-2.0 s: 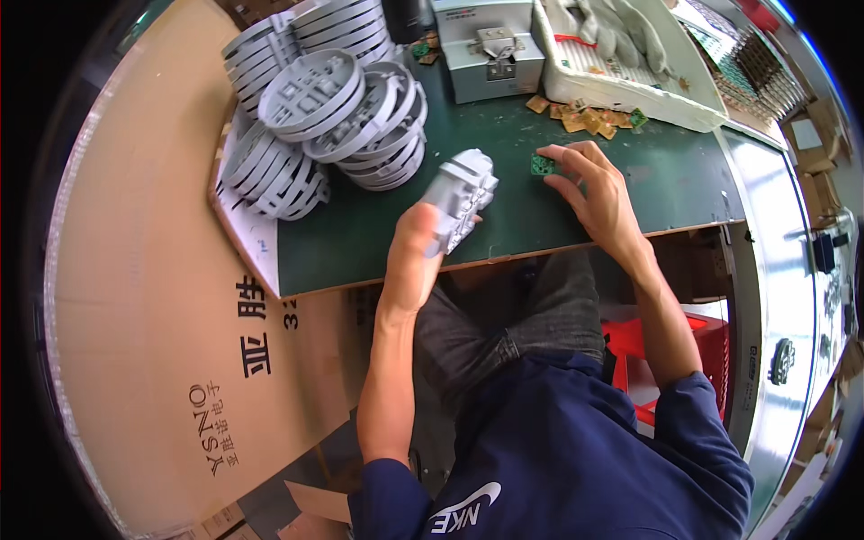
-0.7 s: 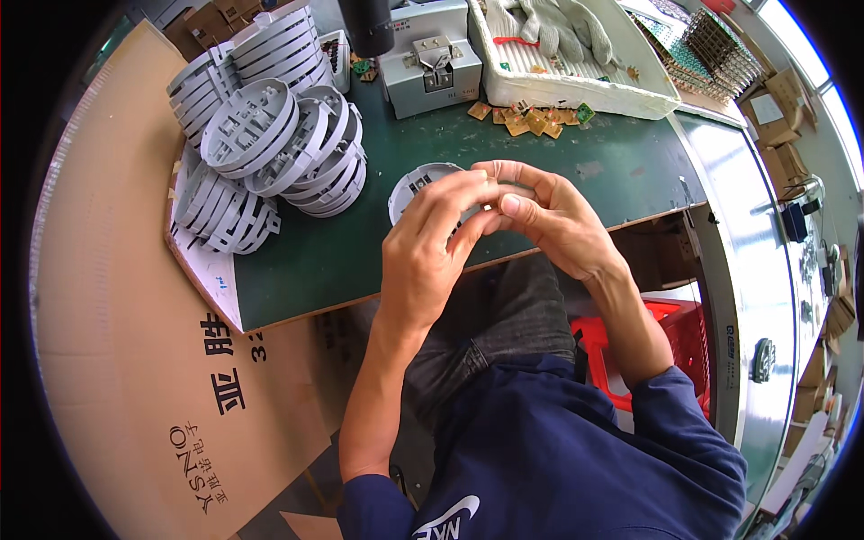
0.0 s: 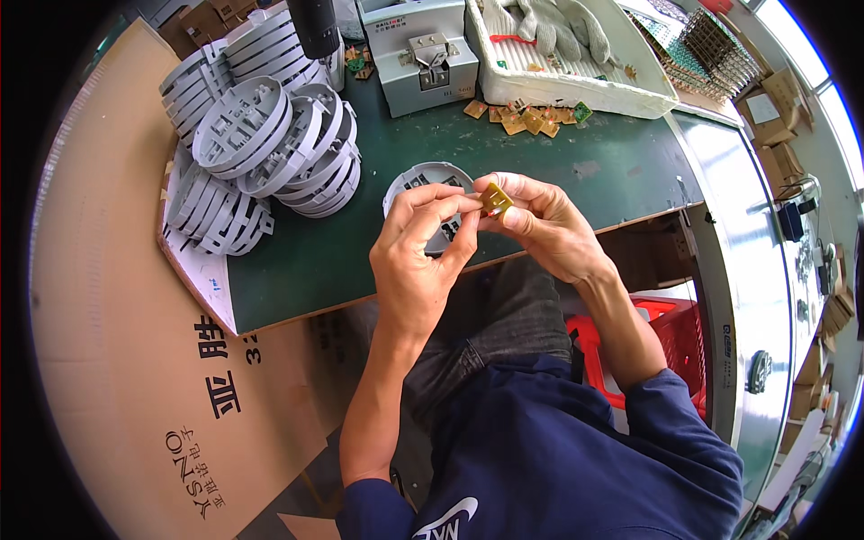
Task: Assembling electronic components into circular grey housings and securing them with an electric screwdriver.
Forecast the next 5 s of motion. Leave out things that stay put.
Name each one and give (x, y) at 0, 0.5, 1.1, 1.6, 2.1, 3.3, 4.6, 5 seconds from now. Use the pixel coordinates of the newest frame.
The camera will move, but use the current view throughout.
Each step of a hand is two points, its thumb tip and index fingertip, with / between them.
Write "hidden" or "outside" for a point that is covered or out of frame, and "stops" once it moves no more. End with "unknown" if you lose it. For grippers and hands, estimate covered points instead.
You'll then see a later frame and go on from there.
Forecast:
small green and tan circuit board: (495, 200) (490, 199) (479, 203) (470, 202) (482, 175) (420, 183) stops
black electric screwdriver: (313, 24) (313, 24) (313, 24) (313, 24) (313, 24) (313, 24) (426, 13) (455, 49)
left hand: (470, 218)/(469, 200) (477, 223)/(469, 210) (477, 220)/(458, 203) (467, 220)/(453, 209) (470, 237)/(404, 174) stops
right hand: (504, 218)/(475, 184) (491, 217)/(470, 177) (480, 222)/(466, 179) (469, 220)/(455, 184) (487, 195)/(477, 154) (452, 191)/(429, 170) outside (403, 21)/(403, 0)

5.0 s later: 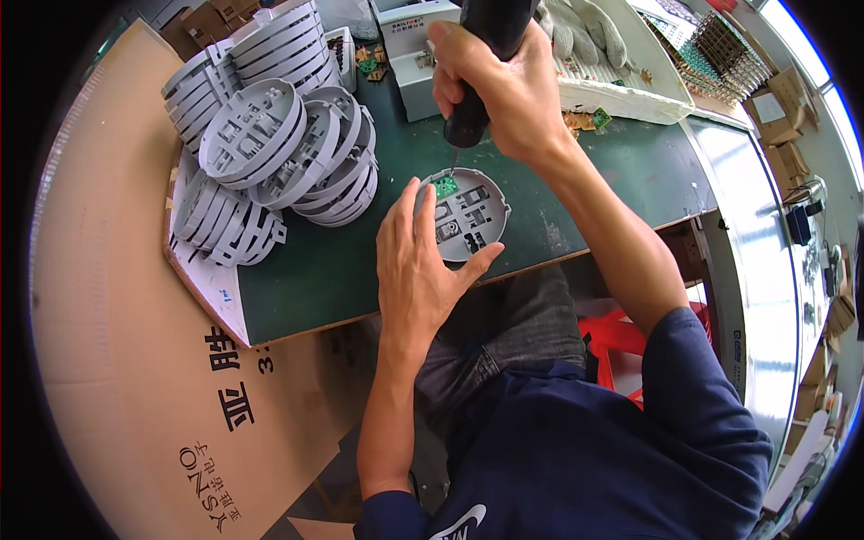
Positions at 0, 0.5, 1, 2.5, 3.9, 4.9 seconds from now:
round grey plastic housing: (462, 215) (458, 219) (455, 216) (701, 167) (782, 304) (782, 304)
round grey plastic housing: (250, 127) (250, 127) (250, 127) (262, 174) (396, 214) (431, 228)
black electric screwdriver: (486, 54) (447, 72) (411, 83) (391, 13) stops
left hand: (498, 245)/(425, 188) (497, 246)/(429, 186) (498, 246)/(427, 186) (171, 194)/(267, 97) (309, 203)/(424, 170) (449, 284)/(390, 207)
right hand: (433, 22)/outside (388, 58)/(393, 46) (354, 97)/(376, 83) (714, 176)/(718, 165) (613, 179)/(603, 153) (520, 152)/(517, 126)

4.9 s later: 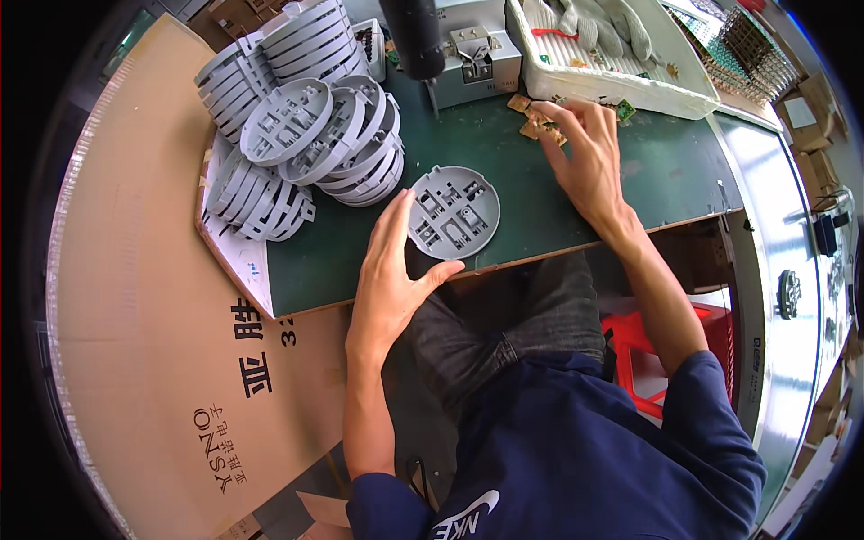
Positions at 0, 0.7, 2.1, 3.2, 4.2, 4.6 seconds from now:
round grey plastic housing: (452, 212) (457, 189) (469, 213) (426, 203) (466, 197) (485, 195)
small green and tan circuit board: hidden hidden hidden (527, 180) (546, 155) (540, 174)
left hand: (467, 267)/(412, 191) (445, 243)/(433, 201) (495, 263)/(448, 156) (341, 208)/(436, 153) (490, 228)/(461, 170) (521, 201)/(513, 173)
right hand: (541, 141)/(537, 115) (493, 180)/(498, 139) (546, 112)/(543, 92) (536, 179)/(515, 164) (556, 157)/(528, 130) (538, 195)/(528, 136)

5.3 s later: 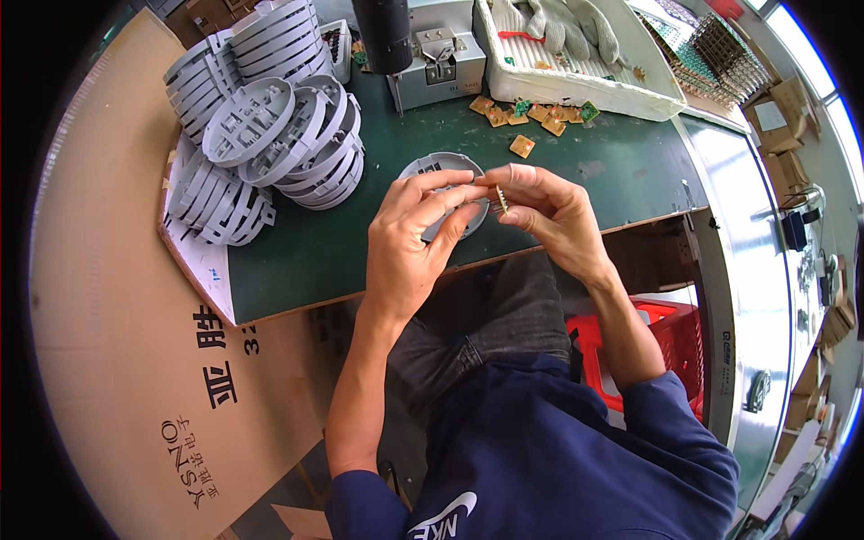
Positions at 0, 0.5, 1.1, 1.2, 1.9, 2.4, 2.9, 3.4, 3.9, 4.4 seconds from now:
small green and tan circuit board: (499, 200) (480, 163) (429, 167) stops
black electric screwdriver: (383, 32) (383, 32) (383, 32) (383, 32) (383, 32) (391, 13) (434, 5) (446, 46) (436, 56) (428, 62)
left hand: (475, 210)/(478, 191) (463, 212)/(430, 169) (481, 229)/(414, 163) (482, 229)/(416, 165) stops
right hand: (499, 217)/(486, 179) (488, 183)/(476, 152) (444, 174)/(429, 150) (445, 173)/(430, 149) (455, 137)/(449, 114) outside outside (385, 37)/(386, 8) (381, 36)/(379, 20) (370, 53)/(389, 56)

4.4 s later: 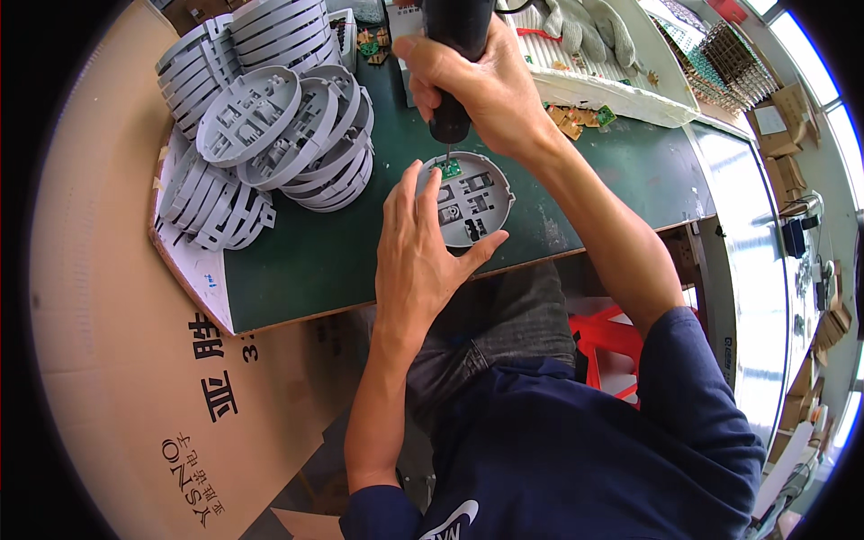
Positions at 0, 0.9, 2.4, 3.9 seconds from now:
round grey plastic housing: (464, 198) (457, 207) (761, 202) (731, 251)
round grey plastic housing: (248, 115) (248, 115) (461, 222) (412, 197)
black electric screwdriver: (455, 57) (436, 34) (371, 4) (371, 4)
left hand: (500, 234)/(432, 172) (501, 247)/(427, 168) (442, 280)/(464, 167) (439, 221)/(408, 149)
right hand: (395, 42)/(413, 47) (379, 45)/(378, 10) (751, 216)/(760, 207) (763, 276)/(768, 271)

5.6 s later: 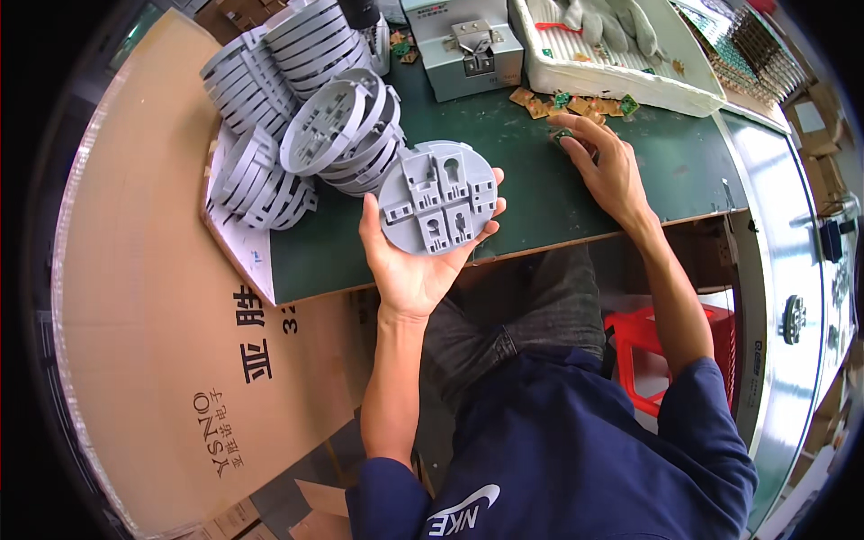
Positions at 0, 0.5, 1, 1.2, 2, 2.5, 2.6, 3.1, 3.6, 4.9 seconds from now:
round grey plastic housing: (437, 197) (434, 200) (497, 195) stops
small green and tan circuit board: (560, 135) (562, 140) (559, 167) (547, 179) (477, 164) (473, 169) (471, 167) (479, 167) stops
black electric screwdriver: (358, 12) (358, 12) (358, 12) (358, 12) (358, 12) (358, 12) (358, 12) (389, 4) outside (458, 70)
left hand: (353, 192)/(455, 153) (351, 195)/(451, 156) (526, 231)/(494, 154) (527, 205)/(513, 167) (527, 229)/(451, 163) (527, 227)/(465, 172) stops
right hand: (568, 139)/(557, 124) (563, 151)/(559, 123) (558, 184)/(548, 151) (548, 198)/(537, 160) (490, 175)/(476, 149) (497, 177)/(479, 151) (496, 173)/(477, 145) outside outside (387, 74)/(411, 69)

